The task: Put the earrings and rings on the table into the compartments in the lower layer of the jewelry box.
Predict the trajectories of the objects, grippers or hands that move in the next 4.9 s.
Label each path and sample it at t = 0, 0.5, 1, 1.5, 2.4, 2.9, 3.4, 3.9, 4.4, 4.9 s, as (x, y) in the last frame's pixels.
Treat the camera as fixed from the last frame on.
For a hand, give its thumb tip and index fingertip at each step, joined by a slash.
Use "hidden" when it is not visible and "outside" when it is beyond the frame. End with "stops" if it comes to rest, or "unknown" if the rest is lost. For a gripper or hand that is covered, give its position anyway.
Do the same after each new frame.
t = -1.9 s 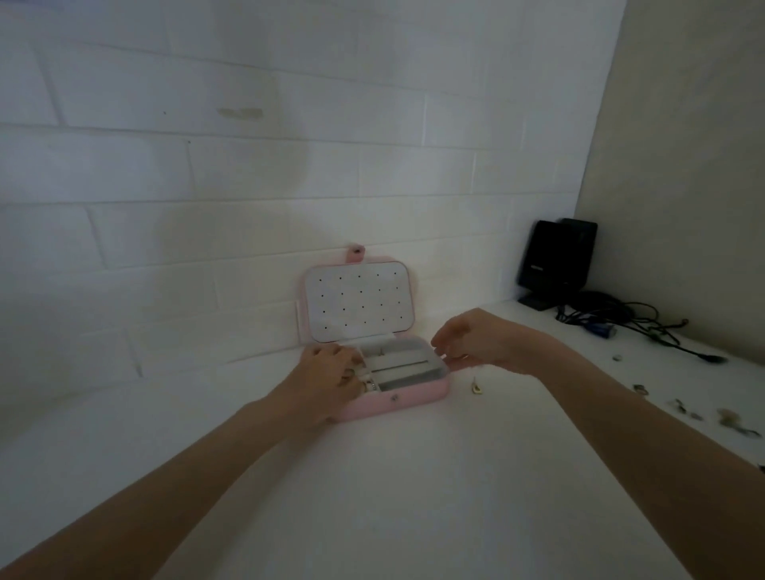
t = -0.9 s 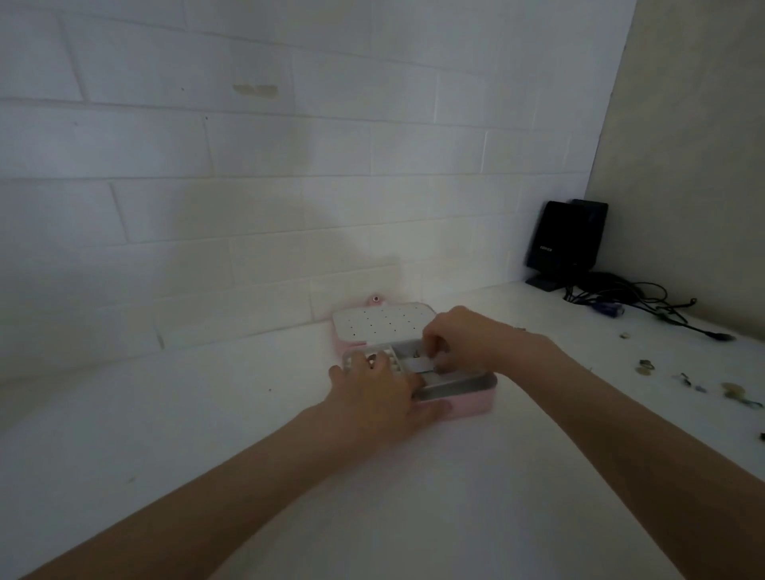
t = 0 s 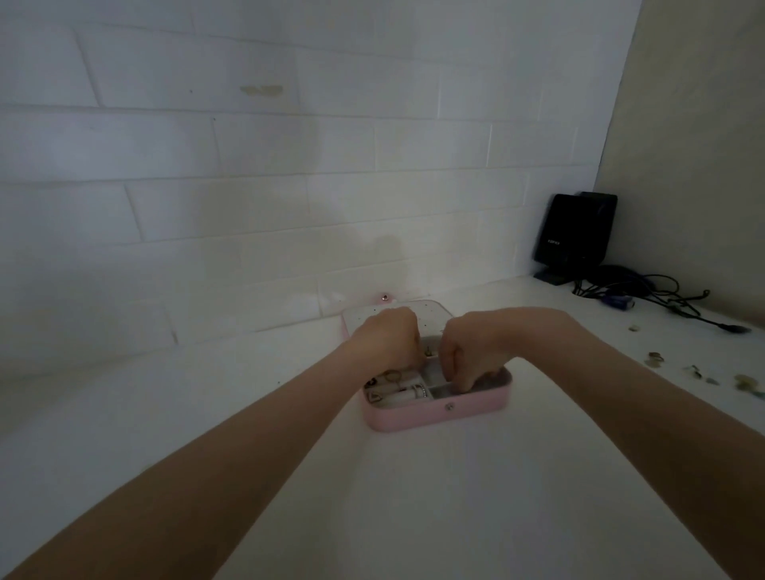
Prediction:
small pearl stud earring: (369, 341) (369, 341) (369, 341) (385, 356) (429, 328) (453, 349) stops
small rose-gold ring: (369, 334) (369, 334) (369, 334) (369, 334) (369, 334) (387, 351) (387, 350) (386, 346) (372, 354) (371, 359)
left hand: (427, 356)/(410, 356) (401, 331)/(409, 335) (364, 345)/(379, 344) (381, 363)/(388, 354) (378, 355)/(395, 347) (384, 351)/(389, 347) (381, 350)/(385, 348) (357, 343)/(353, 343) (365, 363)/(375, 359) (367, 364)/(377, 358)
right hand: (452, 388)/(448, 380) (452, 381)/(451, 379) (383, 334)/(378, 335) (387, 356)/(380, 353) (432, 327)/(425, 327) (390, 338)/(384, 341) (396, 344)/(386, 345) (390, 353)/(387, 348) (379, 358)/(374, 356) (371, 364)/(384, 354)

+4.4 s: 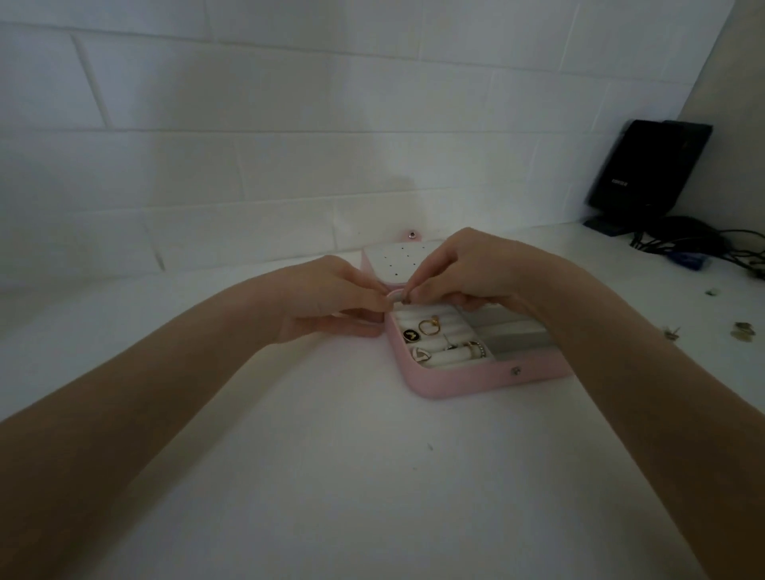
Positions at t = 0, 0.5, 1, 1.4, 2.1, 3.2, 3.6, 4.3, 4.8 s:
white triangular earring: hidden hidden hidden (554, 281) (543, 273) (429, 284) (400, 309) (402, 317) (404, 320)
left hand: (392, 310)/(403, 305) (395, 310)/(405, 304) (392, 311)/(400, 305) (453, 258)/(462, 260) (518, 275)/(530, 279) (399, 284)/(410, 281) (389, 305)/(407, 291) (387, 308)/(405, 295) (424, 257)/(440, 256)
right hand: (410, 304)/(404, 302) (399, 311)/(413, 300) (398, 310)/(420, 291) (513, 254)/(513, 253) (555, 268)/(539, 268) (433, 290)/(427, 281) (407, 317)/(403, 311) (402, 323)/(404, 316) (489, 231)/(479, 228)

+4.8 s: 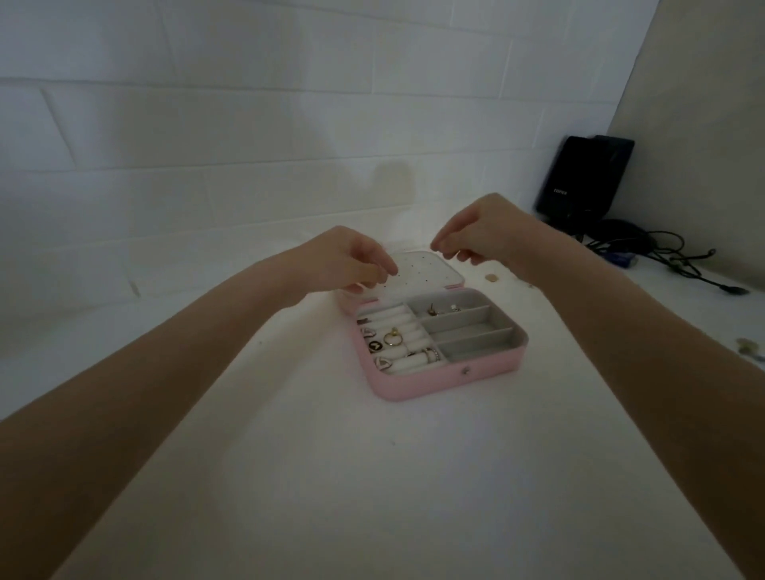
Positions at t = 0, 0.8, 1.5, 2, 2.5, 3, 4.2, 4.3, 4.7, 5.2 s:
black square earring: hidden (487, 253) (416, 286) (389, 316) (377, 319) (387, 328) (384, 338) (384, 339) (365, 290) (361, 314)
gold ring with yellow stone: (393, 338) (393, 338) (393, 338) (393, 338) (392, 335) (413, 348) (409, 364) stops
left hand: (383, 275)/(397, 273) (462, 251)/(473, 244) (413, 282)/(417, 283) (389, 310)/(387, 300) (376, 312)/(374, 305) (385, 321)/(385, 315) (382, 331)/(383, 324) (382, 332)/(382, 327) (365, 289)/(364, 280) (361, 305)/(361, 302)
right hand: (438, 248)/(430, 246) (491, 255)/(486, 246) (417, 277)/(416, 266) (394, 322)/(388, 313) (382, 334)/(381, 334) (420, 350)/(411, 347) (405, 366)/(408, 364) (401, 366)/(404, 361) (412, 366)/(409, 360) (373, 367)/(365, 364)

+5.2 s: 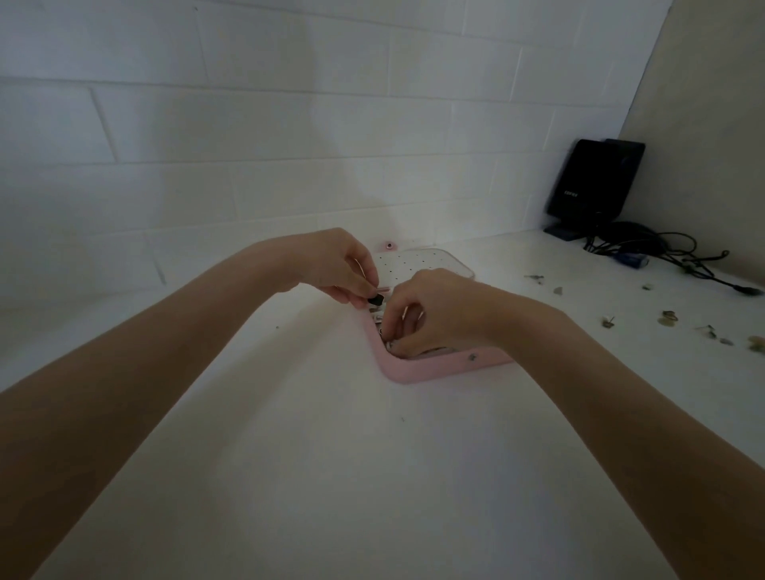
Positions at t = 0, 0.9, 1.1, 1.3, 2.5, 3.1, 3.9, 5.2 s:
white triangular earring: (390, 344) (389, 315) (388, 316) (389, 317) hidden hidden (394, 317) (394, 317)
black square earring: (375, 300) (374, 298) (372, 302) (374, 304) (420, 317) (419, 317) (419, 317) (413, 323)
left hand: (375, 292)/(375, 289) (375, 294)/(375, 288) (372, 297)/(374, 291) (373, 300)/(374, 293) (403, 323)/(402, 322) (397, 318)/(397, 317) (392, 320)/(388, 308) (391, 320)/(392, 319)
right hand: (386, 348)/(379, 345) (382, 321)/(381, 314) (383, 319)/(382, 315) (384, 320)/(380, 314) (419, 320)/(411, 314) (418, 320)/(411, 314) (418, 320)/(410, 315) (414, 318)/(391, 327)

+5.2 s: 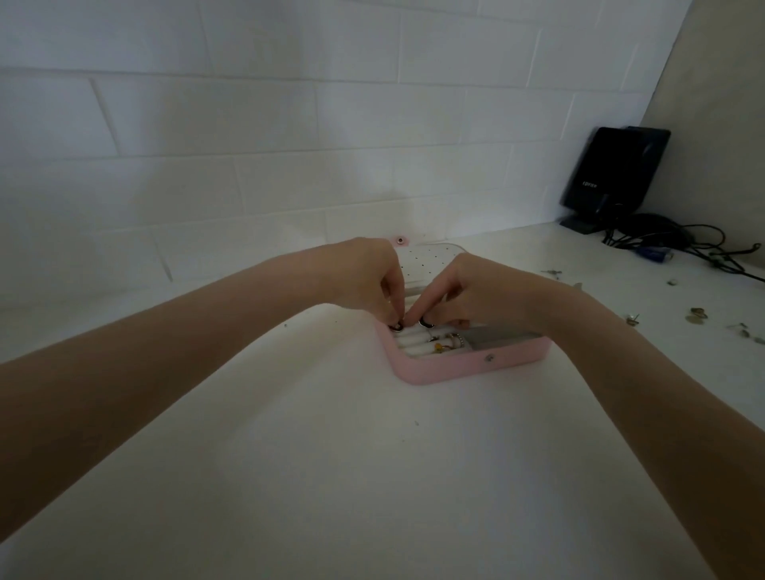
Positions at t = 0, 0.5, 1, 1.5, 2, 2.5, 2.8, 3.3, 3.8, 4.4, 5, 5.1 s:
black square earring: (426, 322) (430, 293) (423, 301) (418, 316) (413, 332) (403, 338) stops
lilac earring with pearl: (552, 273) (552, 273) (552, 273) (552, 273) (552, 273) (552, 273) (552, 273) (553, 272) (553, 271) (545, 253) (497, 258) (494, 260)
left hand: (402, 318)/(403, 317) (398, 316)/(406, 314) (402, 320)/(394, 312) (404, 305)/(397, 302) (396, 320)/(386, 314) (399, 316)/(384, 313) (398, 315)/(383, 308) (459, 268)/(447, 267) (526, 273)/(538, 276) (528, 250)/(536, 247) (494, 249)/(496, 241) (488, 250)/(491, 238)
right hand: (426, 316)/(402, 325) (430, 286)/(411, 292) (401, 317)/(401, 311) (410, 299)/(399, 299) (413, 331)/(402, 329) (398, 336)/(392, 331) (394, 333)/(390, 326) (458, 262)/(456, 267) (559, 269)/(547, 275) (539, 254)/(530, 247) (497, 264)/(486, 237) (495, 259)/(486, 234)

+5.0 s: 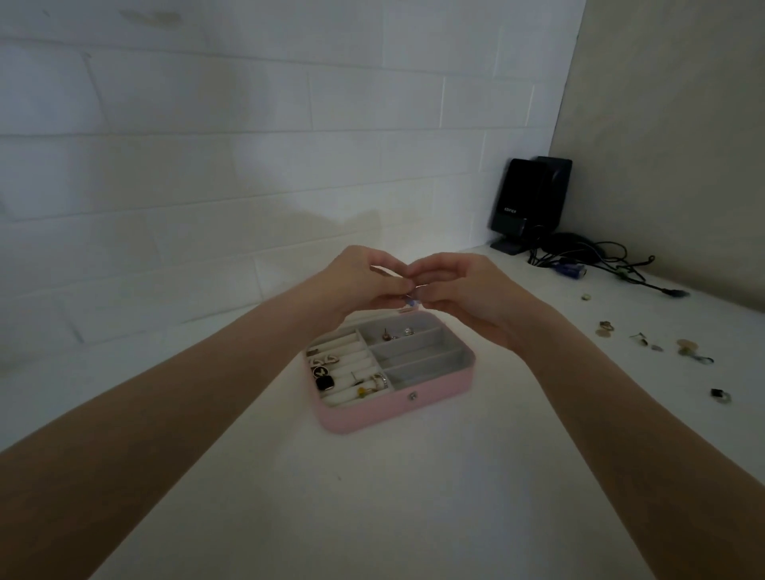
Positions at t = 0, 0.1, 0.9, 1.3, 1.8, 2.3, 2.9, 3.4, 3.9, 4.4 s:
lilac earring with pearl: (411, 299) (408, 300) (420, 310) (412, 310) (405, 314) (418, 330) (418, 330) (418, 330) hidden hidden
small gold earring: hidden hidden hidden hidden hidden (452, 327) (412, 287) (409, 305) hidden hidden
gold and pearl stud earring: (549, 341) (549, 341) (549, 341) (549, 341) (549, 341) (549, 341) (549, 341) (549, 341) (549, 341) (477, 300)
left hand: (412, 287)/(414, 279) (407, 288)/(409, 277) (407, 302)/(412, 299) (408, 309)/(412, 305) (405, 303)/(409, 305) (404, 304)/(413, 308) (407, 282)/(416, 283) (387, 300)/(393, 292) (467, 300)/(481, 297) (474, 307)/(485, 301)
right hand: (417, 301)/(403, 277) (415, 296)/(403, 274) (427, 316)/(418, 310) (413, 303)/(418, 300) (418, 301)/(415, 302) (453, 317)/(447, 317) (412, 278)/(408, 274) (409, 295)/(402, 295) (536, 320)/(526, 318) (484, 303)/(480, 289)

